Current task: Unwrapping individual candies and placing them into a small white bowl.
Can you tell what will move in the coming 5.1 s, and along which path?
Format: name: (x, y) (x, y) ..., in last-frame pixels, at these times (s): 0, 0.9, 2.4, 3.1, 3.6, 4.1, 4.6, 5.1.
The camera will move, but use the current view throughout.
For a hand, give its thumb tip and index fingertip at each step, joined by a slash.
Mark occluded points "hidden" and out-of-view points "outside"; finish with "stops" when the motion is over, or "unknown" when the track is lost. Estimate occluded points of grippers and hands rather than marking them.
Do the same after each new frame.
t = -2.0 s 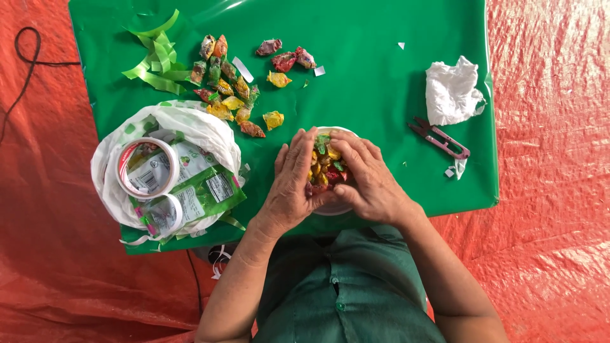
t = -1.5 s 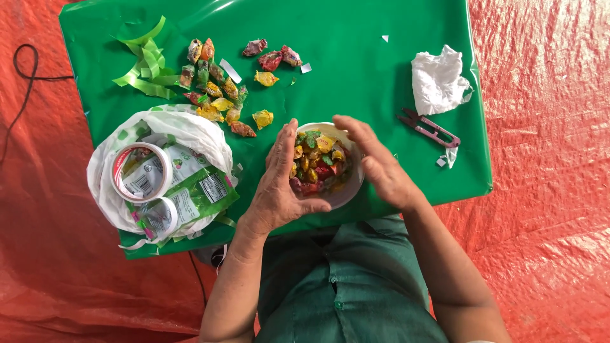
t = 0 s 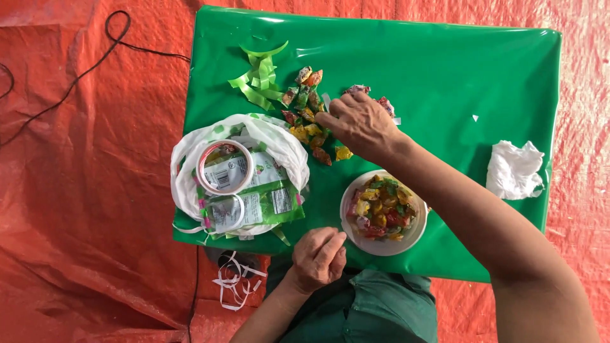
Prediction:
green wrapped candy: hidden (372, 302) (385, 230) stops
left hand: (341, 252)/(344, 234) (370, 311)/(370, 296) (385, 234)/(368, 190) (387, 236)/(370, 192) (387, 238)/(367, 189) (379, 240)/(366, 183) (380, 232)/(373, 183) (385, 246)/(370, 182)
right hand: (343, 122)/(322, 116) (401, 319)/(393, 301) (397, 231)/(400, 226) (396, 231)/(398, 230) (397, 235)/(400, 233) (398, 242)/(428, 192) (381, 241)/(405, 187) (385, 247)/(410, 187)

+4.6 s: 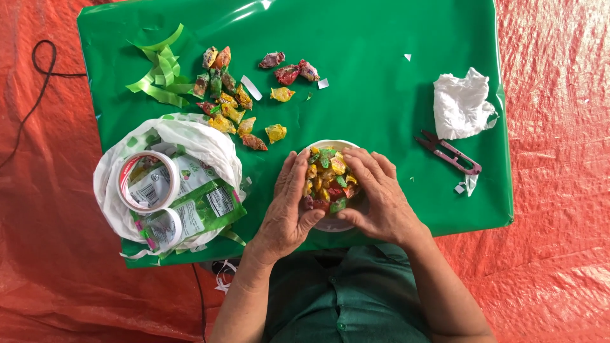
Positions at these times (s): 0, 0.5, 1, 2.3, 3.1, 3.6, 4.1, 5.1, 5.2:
green wrapped candy: (337, 205) (337, 205) (337, 205) (337, 205) (356, 219) (352, 267) (365, 262) (348, 221) (342, 217)
left hand: (326, 211)/(303, 160) (331, 225)/(299, 160) (340, 235)/(299, 149) (344, 228)/(308, 154) (313, 235)/(284, 186) (352, 276)/(348, 268) (348, 261)/(358, 277) (307, 232)/(276, 201) (314, 224)/(278, 185)
right hand: (331, 219)/(343, 154) (333, 225)/(346, 154) (398, 192)/(380, 131) (377, 193)/(360, 133) (363, 227)/(364, 218) (368, 273)/(362, 261) (380, 263)/(371, 257) (355, 223)/(351, 216) (347, 219)/(344, 212)

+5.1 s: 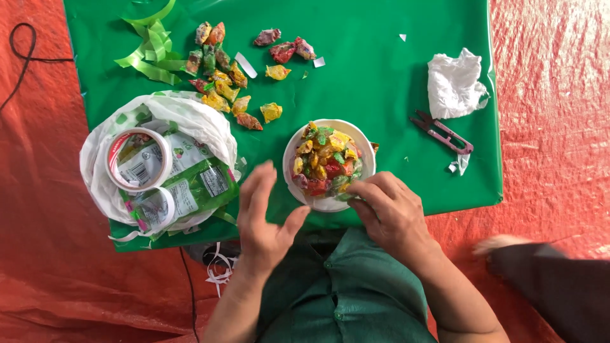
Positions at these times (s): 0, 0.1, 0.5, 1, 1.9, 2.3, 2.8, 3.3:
green wrapped candy: (344, 195) (339, 191) (333, 183) stops
left hand: (304, 204)/(274, 172) (311, 197)/(276, 155) (337, 194)/(296, 134) (337, 198)/(301, 134) (339, 199)/(300, 134) (316, 197)/(290, 131) (323, 191)/(300, 129) (322, 194)/(299, 130)
right hand: (352, 195)/(348, 188) (344, 191)/(341, 184) (342, 184)/(338, 177) (344, 187)/(342, 182) (341, 184)/(345, 180) (344, 193)/(367, 134) (330, 198)/(345, 127) (336, 196)/(342, 130)

